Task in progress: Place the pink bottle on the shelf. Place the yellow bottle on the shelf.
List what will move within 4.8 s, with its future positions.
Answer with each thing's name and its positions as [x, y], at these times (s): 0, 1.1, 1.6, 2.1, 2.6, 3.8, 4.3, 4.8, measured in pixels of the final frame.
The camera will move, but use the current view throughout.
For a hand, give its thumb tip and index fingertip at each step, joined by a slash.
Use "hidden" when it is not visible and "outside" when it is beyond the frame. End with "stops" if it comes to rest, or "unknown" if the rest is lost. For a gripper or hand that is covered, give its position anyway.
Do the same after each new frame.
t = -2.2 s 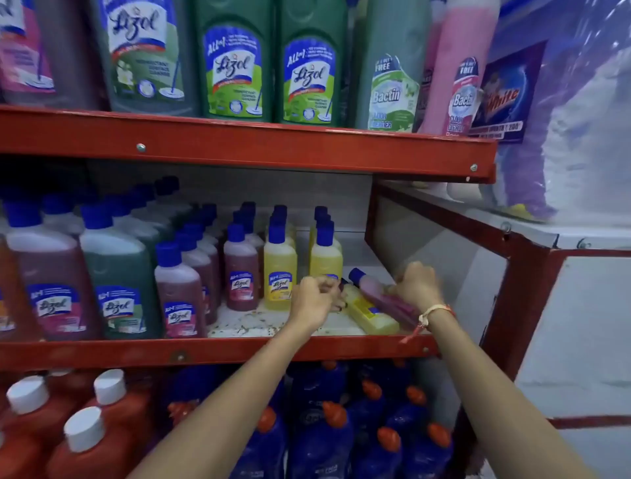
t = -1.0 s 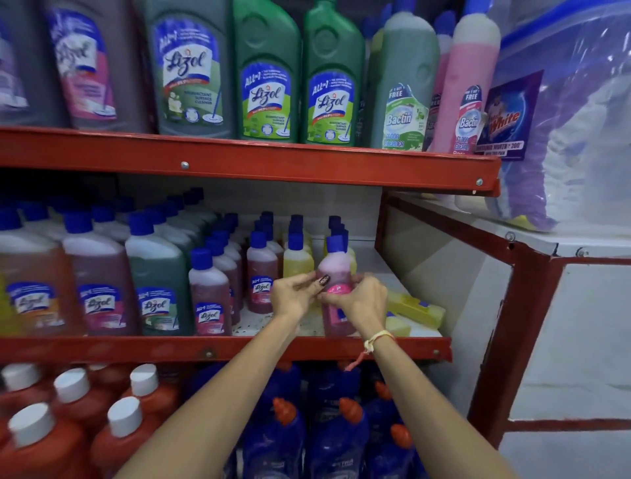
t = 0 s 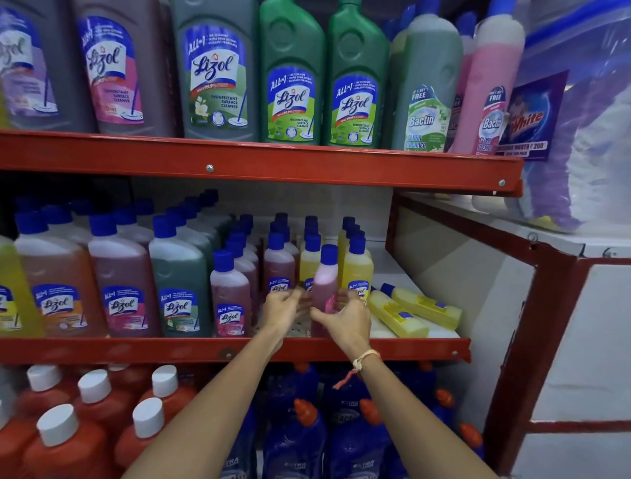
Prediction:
small pink Lizol bottle with blue cap: [325, 293] [298, 291] stops
small yellow Lizol bottle with blue cap: [394, 314] [394, 314] [397, 315] [402, 297] [361, 294] [345, 294] [338, 291] [336, 291]
left hand: [301, 293]/[310, 299] [285, 298]/[282, 284] [387, 316]/[380, 322] [395, 315]/[391, 306] [348, 316]/[343, 300] [328, 304]/[343, 306] [326, 308]/[322, 293] [361, 304]/[372, 316]
right hand: [308, 311]/[332, 295] [307, 311]/[316, 291] [397, 311]/[415, 318] [404, 317]/[412, 311] [362, 313]/[372, 298] [344, 314]/[347, 298] [336, 310]/[345, 292] [383, 302]/[384, 295]

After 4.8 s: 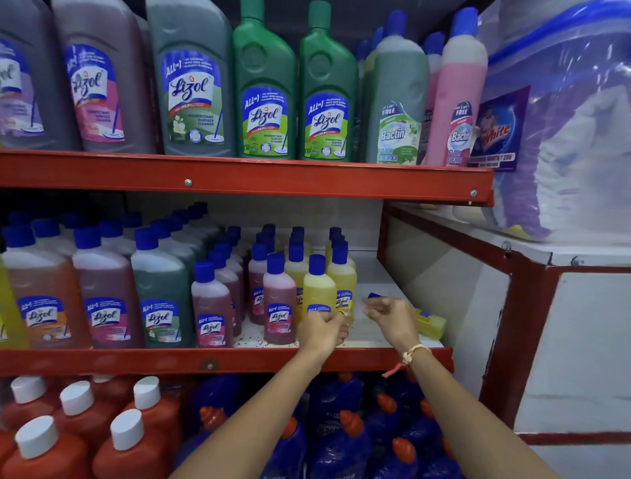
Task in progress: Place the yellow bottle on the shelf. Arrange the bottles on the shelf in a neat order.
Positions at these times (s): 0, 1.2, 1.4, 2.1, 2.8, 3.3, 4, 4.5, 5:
small pink Lizol bottle with blue cap: [279, 301] [279, 301] [279, 301] [279, 301] [279, 301] [279, 301] [264, 304] [257, 309] [255, 307]
small yellow Lizol bottle with blue cap: [420, 320] [384, 301] [372, 304] [363, 303] [357, 300] stops
left hand: [340, 315]/[350, 327] [368, 310]/[373, 304] [364, 324]/[358, 305] [348, 321]/[356, 308] [351, 325]/[348, 311] [236, 317]/[249, 316] [241, 313]/[258, 324] [233, 325]/[258, 341] [233, 323]/[246, 335]
right hand: [365, 313]/[366, 306] [381, 318]/[392, 302] [369, 324]/[382, 306] [355, 309]/[362, 302] [363, 305]/[375, 290] [283, 305]/[281, 305] [284, 310]/[264, 327] [273, 320]/[258, 342] [270, 318]/[259, 337]

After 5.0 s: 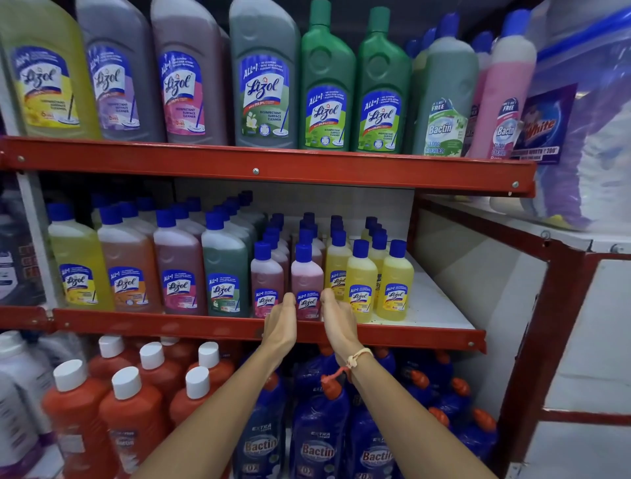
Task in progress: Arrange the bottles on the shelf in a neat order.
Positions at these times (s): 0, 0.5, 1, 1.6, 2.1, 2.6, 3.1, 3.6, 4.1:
small yellow Lizol bottle with blue cap: [360, 283] [360, 283] [360, 283] [344, 285] stops
small yellow Lizol bottle with blue cap: [394, 282] [394, 282] [394, 282] [394, 282] [394, 282] [394, 282] [397, 281] [390, 284] [379, 287]
left hand: [292, 295]/[302, 306] [293, 304]/[314, 305] [341, 287]/[359, 297] [328, 295]/[345, 312] [330, 298]/[348, 312] [376, 295]/[388, 309] [378, 286]/[401, 301] [373, 288]/[385, 291] [360, 302]/[370, 307]
right hand: [324, 292]/[314, 308] [356, 297]/[355, 324] [379, 289]/[364, 307] [366, 297]/[359, 318] [363, 296]/[352, 318] [413, 299]/[398, 315] [417, 292]/[398, 303] [412, 292]/[396, 308] [405, 299]/[389, 317]

